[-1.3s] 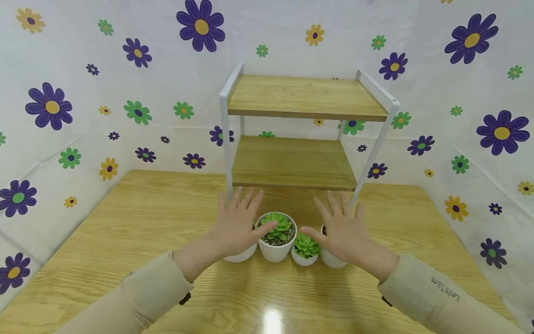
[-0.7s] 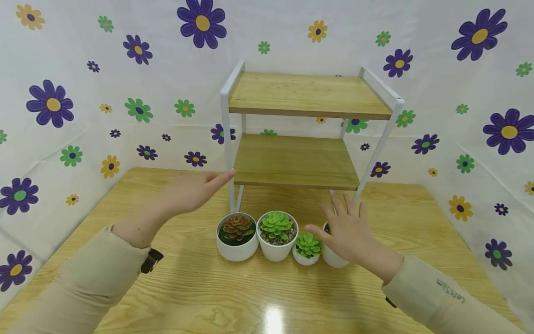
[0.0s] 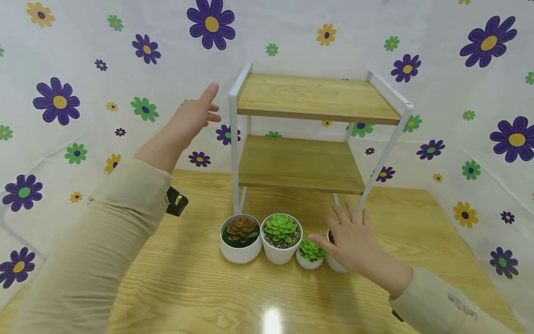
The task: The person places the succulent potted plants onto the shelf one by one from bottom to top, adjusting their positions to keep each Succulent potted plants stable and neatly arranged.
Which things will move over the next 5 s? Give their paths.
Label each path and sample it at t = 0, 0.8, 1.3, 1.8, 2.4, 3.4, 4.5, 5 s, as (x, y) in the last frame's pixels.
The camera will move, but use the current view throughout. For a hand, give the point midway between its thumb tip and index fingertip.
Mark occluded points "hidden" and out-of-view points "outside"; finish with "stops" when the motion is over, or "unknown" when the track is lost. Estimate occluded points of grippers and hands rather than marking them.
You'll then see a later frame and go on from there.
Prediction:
yellow-green succulent in tall white pot: (337, 255) (337, 255) (337, 255) (337, 255) (346, 245) (352, 219) (290, 154) (276, 149)
left hand: (213, 101) (233, 88) (231, 89) stops
right hand: (305, 224) (311, 226) (337, 206) (343, 227) (338, 238) (345, 214) (286, 147) (271, 141)

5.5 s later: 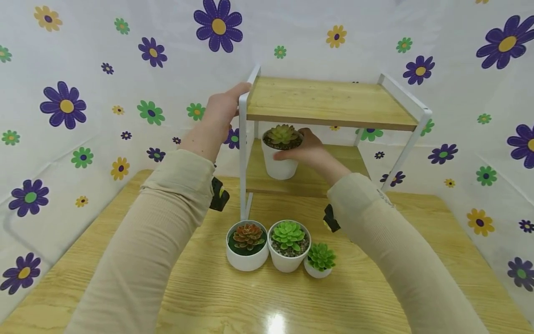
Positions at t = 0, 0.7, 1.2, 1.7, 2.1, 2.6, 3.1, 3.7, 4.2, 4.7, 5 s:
green succulent in small round white pot: (320, 261) (320, 261) (320, 261) (320, 261) (320, 261) (320, 261) (320, 260) (322, 260) (333, 254) (344, 241) (348, 231)
right hand: (277, 145) (280, 146) (285, 153) (296, 178) (316, 214) (317, 251) (310, 254) (307, 256) (319, 249) (328, 238) (332, 227)

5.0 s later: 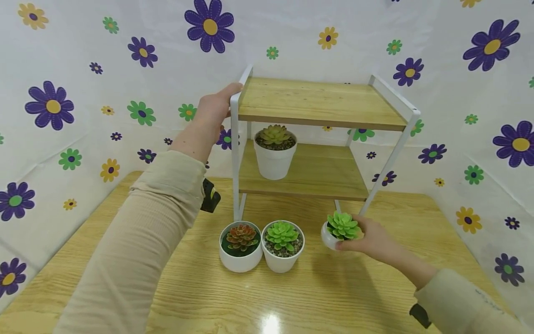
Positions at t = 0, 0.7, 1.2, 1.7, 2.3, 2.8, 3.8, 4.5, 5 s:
green succulent in small round white pot: (340, 231) (344, 196) (336, 177) (324, 168) stops
right hand: (324, 228) (328, 194) (322, 178) (313, 169) (314, 166) (314, 165) (318, 193) (305, 224) (287, 234)

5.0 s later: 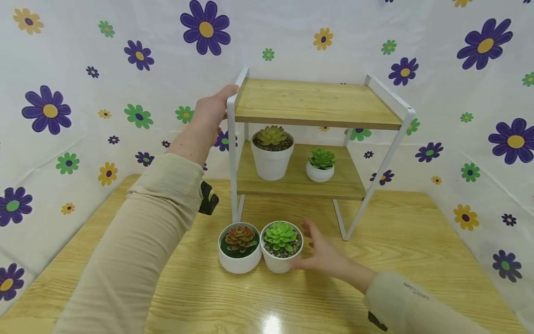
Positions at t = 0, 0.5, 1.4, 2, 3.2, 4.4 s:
bright green succulent in tall white pot: (281, 246) (281, 246) (292, 228) (304, 134) (286, 75) (286, 71)
right hand: (286, 234) (275, 237) (286, 219) (298, 127) (281, 64) (285, 77)

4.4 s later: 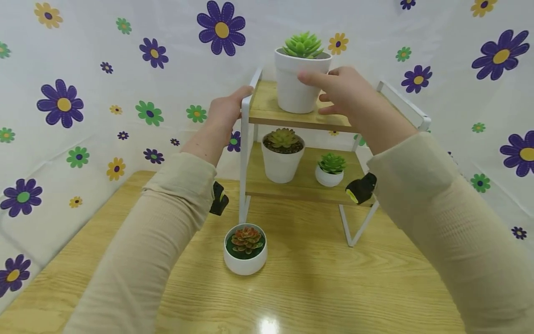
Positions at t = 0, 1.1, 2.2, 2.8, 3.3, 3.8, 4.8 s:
reddish succulent in wide white pot: (245, 249) (245, 249) (246, 249) (251, 250) (276, 249) (290, 245) (330, 232)
right hand: (301, 80) (283, 218) (246, 239) (248, 238) (271, 237) (285, 234) (322, 222)

